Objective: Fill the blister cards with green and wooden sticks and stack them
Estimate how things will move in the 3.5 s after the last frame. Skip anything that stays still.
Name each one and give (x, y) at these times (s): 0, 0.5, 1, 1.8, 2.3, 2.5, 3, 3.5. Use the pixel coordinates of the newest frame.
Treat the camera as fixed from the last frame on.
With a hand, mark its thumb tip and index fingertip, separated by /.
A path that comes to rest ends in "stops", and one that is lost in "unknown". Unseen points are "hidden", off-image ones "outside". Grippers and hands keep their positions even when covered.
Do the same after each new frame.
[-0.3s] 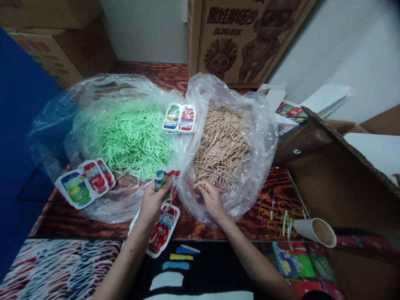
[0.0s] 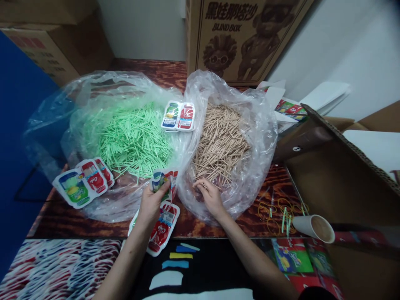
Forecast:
green and red printed pouch: (164, 183) (168, 183) (171, 186) (173, 189) (172, 189) (175, 190) (184, 193) (184, 193)
bunch of wooden sticks: (201, 186) (202, 186) (202, 186) (202, 187) (204, 179) (205, 174) (208, 163) (194, 171)
left hand: (170, 182)/(168, 180) (175, 186)/(171, 186) (174, 183)/(174, 184) (175, 185)/(173, 185) (173, 185)/(172, 186) (176, 186)/(176, 184) (182, 190)/(181, 195) (183, 189)/(179, 195)
right hand: (198, 185)/(194, 188) (198, 185)/(195, 188) (198, 185)/(195, 188) (198, 184)/(195, 188) (214, 164)/(211, 168) (211, 162)/(208, 162) (206, 158)/(207, 155) (189, 174)/(187, 175)

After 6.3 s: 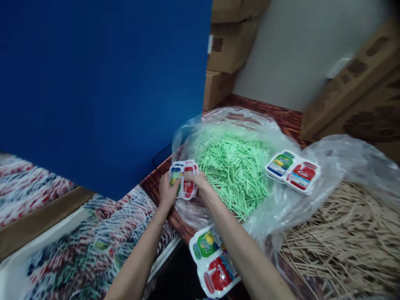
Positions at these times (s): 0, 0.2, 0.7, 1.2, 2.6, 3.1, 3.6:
green and red printed pouch: (184, 178) (188, 186) (187, 201) (57, 242) hidden hidden hidden
stack of green and red printed pouches: (183, 179) (186, 185) (185, 204) (54, 246) hidden hidden hidden
left hand: (180, 179)/(174, 171) (183, 193)/(166, 169) (186, 212)/(183, 202) (56, 251)/(56, 241) unknown
right hand: (183, 176)/(186, 173) (189, 191)/(189, 180) (188, 213)/(186, 198) (183, 246)/(179, 234) (187, 241)/(184, 237) (199, 244)/(194, 241) (243, 240)/(239, 236)

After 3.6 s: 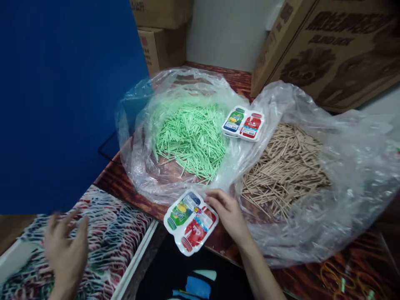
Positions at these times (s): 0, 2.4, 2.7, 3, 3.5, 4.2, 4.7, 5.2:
right hand: (207, 198)/(204, 196) (210, 202)/(207, 197) (210, 201)/(205, 200) (211, 198)/(206, 199) (201, 167)/(196, 170) (188, 164)/(186, 167) (187, 163)/(190, 162) (183, 161)/(183, 158)

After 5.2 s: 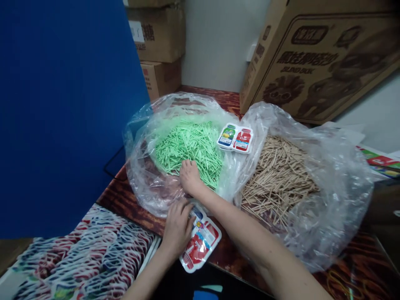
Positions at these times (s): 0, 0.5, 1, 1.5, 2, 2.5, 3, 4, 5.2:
green and red printed pouch: (197, 238) (197, 238) (197, 238) (197, 238) (197, 238) (197, 238) (195, 235) (197, 223) (192, 223)
bunch of green sticks: hidden hidden (211, 156) (209, 189) (210, 191) (210, 179) (223, 191) (230, 207) (227, 223)
left hand: (193, 216)/(196, 207) (192, 217)/(197, 207) (195, 214)/(197, 204) (202, 217)/(207, 211) (202, 217)/(207, 209) (203, 217)/(207, 210) (206, 252)/(203, 226) (194, 217)/(193, 203) (184, 203)/(187, 202)
right hand: (183, 175)/(183, 172) (188, 173)/(188, 173) (205, 153)/(206, 157) (205, 185)/(204, 189) (207, 190)/(207, 188) (203, 175)/(206, 179) (217, 187)/(214, 190) (224, 205)/(220, 206) (222, 221)/(216, 223)

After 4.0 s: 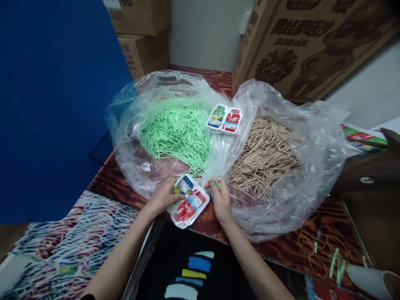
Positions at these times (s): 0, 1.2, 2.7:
bunch of green sticks: (216, 184) (214, 198) hidden
left hand: (183, 196)/(183, 184) (174, 184)/(176, 182) (172, 187)/(175, 191)
right hand: (211, 182)/(208, 184) (209, 197)/(204, 199) (183, 161)/(189, 164)

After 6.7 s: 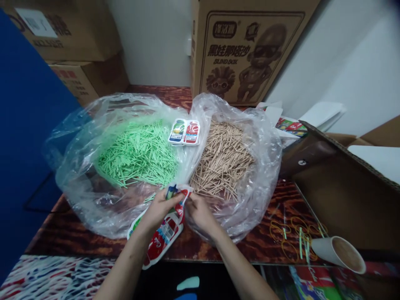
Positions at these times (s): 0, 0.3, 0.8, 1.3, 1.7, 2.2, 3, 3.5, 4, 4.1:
green and red printed pouch: (177, 198) (181, 195) (177, 196) (176, 199) (177, 200) (176, 197) (168, 205) (165, 211) (163, 211) (165, 214)
bunch of wooden sticks: hidden hidden hidden (213, 176) (219, 181) (216, 175) (205, 202) (203, 206) stops
left hand: (185, 196)/(183, 195) (188, 193)/(187, 192) (185, 194)/(182, 195) (184, 196)/(181, 196) (184, 197)/(180, 200) (184, 194)/(184, 194) (176, 201)/(176, 198) (172, 206)/(171, 205) (173, 206)/(168, 205) (175, 209)/(169, 207)
right hand: (186, 200)/(179, 194) (201, 189)/(196, 191) (197, 179)/(196, 179) (206, 173)/(210, 179) (213, 177)/(218, 179) (213, 178)/(213, 180) (203, 202)/(201, 203) (201, 206)/(197, 207) stops

